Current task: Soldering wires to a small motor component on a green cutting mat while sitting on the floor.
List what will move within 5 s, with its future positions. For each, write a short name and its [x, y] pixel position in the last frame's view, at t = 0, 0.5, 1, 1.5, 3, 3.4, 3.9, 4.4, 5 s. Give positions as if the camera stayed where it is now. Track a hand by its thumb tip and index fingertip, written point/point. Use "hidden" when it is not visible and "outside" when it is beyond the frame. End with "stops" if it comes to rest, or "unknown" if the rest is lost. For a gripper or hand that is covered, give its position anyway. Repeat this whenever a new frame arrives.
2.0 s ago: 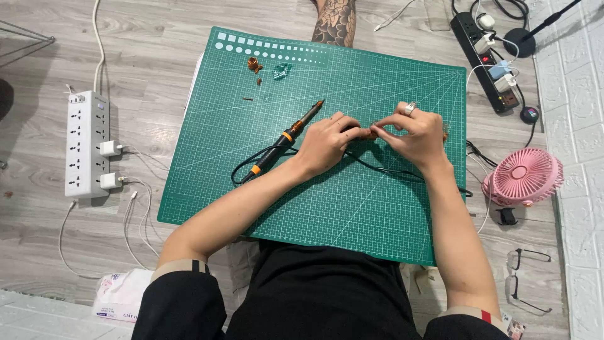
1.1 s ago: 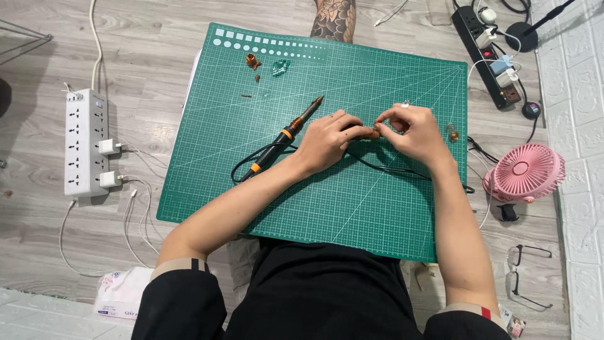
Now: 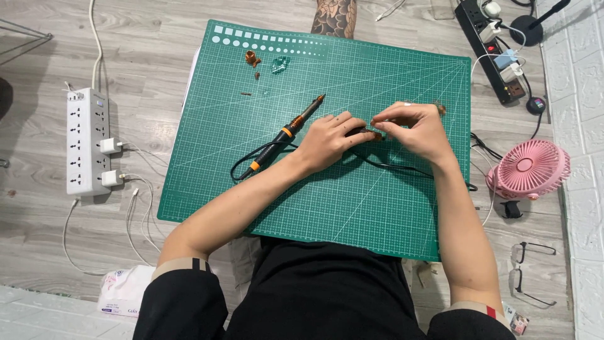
black soldering iron handle with amber threaded collar: [362, 134] [361, 135] [356, 136] [351, 127] [352, 131] [352, 130] [351, 130] [353, 132] [351, 127]
left hand: [361, 130]/[374, 133] [357, 140]/[370, 133] [368, 137]/[363, 136] [361, 123]/[364, 116] [358, 125]/[366, 116] [360, 125]/[371, 117] [359, 125]/[361, 122] [362, 127]/[365, 127] [356, 119]/[361, 117]
right hand: [379, 126]/[377, 119] [381, 121]/[381, 109] [376, 126]/[377, 116] [370, 129]/[374, 113] [374, 115]/[371, 115] [372, 116]/[370, 117] [378, 120]/[375, 116] [379, 123]/[377, 113] [377, 131]/[372, 120]

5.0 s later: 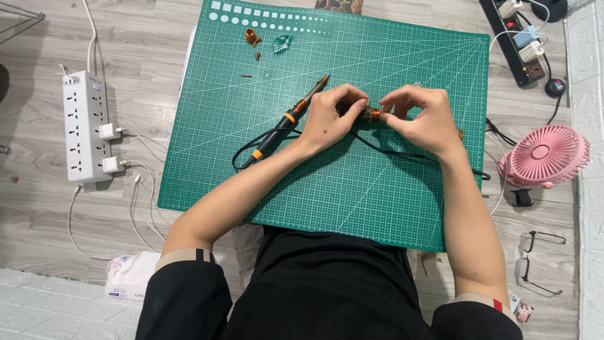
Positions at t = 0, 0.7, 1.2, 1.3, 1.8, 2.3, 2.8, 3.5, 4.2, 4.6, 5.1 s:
left hand: [364, 102]/[369, 100] [368, 109]/[374, 102] [369, 113]/[372, 113] [370, 113]/[371, 113] [368, 113]/[369, 114] [370, 116]/[370, 117] [371, 119]/[370, 118] [373, 117]/[371, 118] [369, 111]/[368, 111] [371, 112]/[370, 113] [372, 116]/[370, 118]
right hand: [387, 115]/[381, 104] [377, 109]/[377, 107] [383, 105]/[381, 105] [385, 107]/[384, 107] [382, 102]/[386, 105] [385, 110]/[384, 105] [386, 107]/[384, 108] [395, 96]/[391, 103] [395, 121]/[399, 117] [391, 116]/[395, 116] [382, 121]/[387, 120]

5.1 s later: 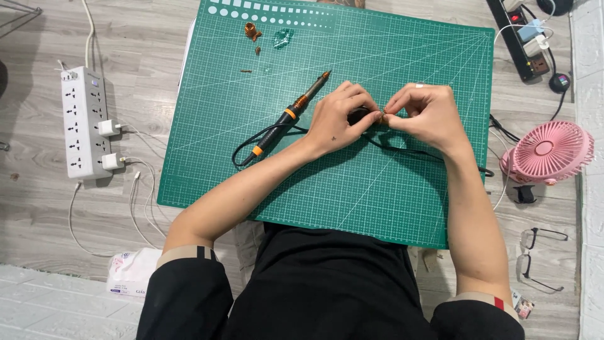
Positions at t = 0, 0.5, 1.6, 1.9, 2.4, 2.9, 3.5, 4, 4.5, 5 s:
black soldering iron handle with amber threaded collar: [364, 116] [365, 118] [365, 117] [367, 115] [366, 115] [363, 113] [365, 113] [351, 85] [352, 88] [362, 96]
left hand: [376, 112]/[374, 114] [376, 113]/[373, 116] [374, 110]/[370, 112] [372, 108]/[371, 109] [375, 109]/[372, 109] [371, 109]/[370, 109] [374, 119]/[378, 106] [365, 88]/[365, 71] [365, 88]/[369, 69] [367, 103]/[376, 82]
right hand: [386, 117]/[391, 116] [392, 108]/[395, 107] [416, 89]/[412, 79] [459, 63]/[460, 49] [471, 63]/[466, 55] [382, 111]/[376, 106] [390, 100]/[385, 103] [397, 103]/[386, 104] [389, 105]/[377, 101] [389, 121]/[381, 117]

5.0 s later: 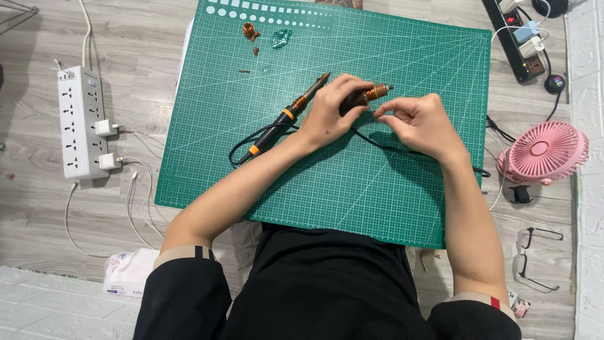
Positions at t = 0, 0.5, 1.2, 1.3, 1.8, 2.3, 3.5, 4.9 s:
black soldering iron handle with amber threaded collar: [361, 96] [365, 111] [360, 96] [359, 96] [366, 112] [370, 107] [368, 110] [359, 96]
left hand: [366, 103]/[375, 82] [371, 119]/[376, 105] [368, 104]/[372, 83] [367, 103]/[372, 83] [367, 119]/[381, 102] [369, 111]/[382, 96] [363, 104]/[381, 100] [361, 99]/[369, 85]
right hand: [388, 121]/[379, 117] [387, 96]/[388, 97] [376, 114]/[373, 116] [375, 112]/[373, 114] [392, 89]/[384, 95] [386, 104]/[387, 99] [387, 94]/[389, 96] [376, 109]/[372, 109]

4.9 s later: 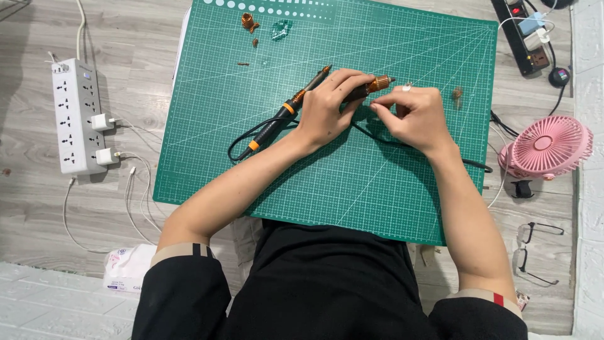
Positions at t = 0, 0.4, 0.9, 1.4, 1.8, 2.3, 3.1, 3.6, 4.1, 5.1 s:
black soldering iron handle with amber threaded collar: [362, 90] [368, 100] [370, 105] [371, 91] [363, 93] [363, 99] [368, 103] [367, 93] [364, 98] [371, 101]
left hand: [364, 93]/[373, 79] [365, 98]/[381, 83] [370, 104]/[385, 90] [368, 94]/[383, 82] [364, 97]/[376, 83] [361, 100]/[380, 73] [364, 102]/[383, 89] [367, 96]/[379, 82] [358, 100]/[377, 86] [369, 101]/[385, 92]
right hand: [379, 104]/[375, 104] [387, 88]/[388, 94] [392, 87]/[393, 89] [390, 102]/[382, 98] [387, 94]/[385, 99] [388, 88]/[388, 95] [392, 90]/[392, 88] [391, 97]/[388, 94] [387, 100]/[384, 99] [396, 90]/[390, 87]

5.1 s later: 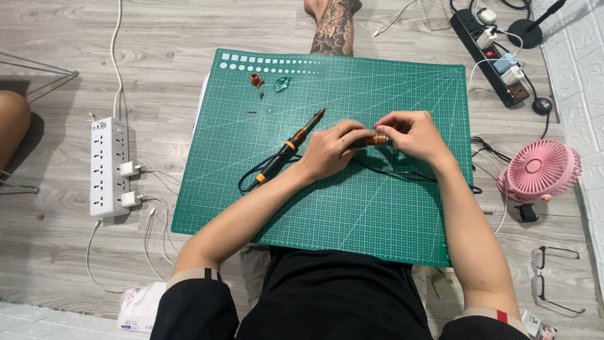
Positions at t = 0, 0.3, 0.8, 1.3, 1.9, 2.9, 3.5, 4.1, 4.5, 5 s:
black soldering iron handle with amber threaded collar: [361, 141] [352, 127] [340, 118] [338, 117] [346, 127] [324, 114] [332, 118] [341, 130] [345, 130] [344, 125]
small amber plastic cap: hidden hidden [384, 127] [381, 132] [381, 133] [385, 126] [401, 114] hidden hidden hidden
left hand: [360, 141]/[372, 133] [358, 132]/[363, 114] [348, 121]/[347, 103] [347, 121]/[346, 103] [358, 130]/[359, 109] [334, 116]/[325, 99] [345, 121]/[335, 105] [353, 132]/[347, 116] [354, 134]/[351, 115] [351, 131]/[351, 113]
right hand: [382, 131]/[377, 128] [380, 130]/[376, 128] [373, 133]/[380, 120] [372, 139]/[369, 128] [368, 139]/[372, 131] [381, 135]/[377, 120] [385, 116]/[398, 111] [381, 113]/[403, 127] [368, 131]/[370, 114] [372, 135]/[362, 133]

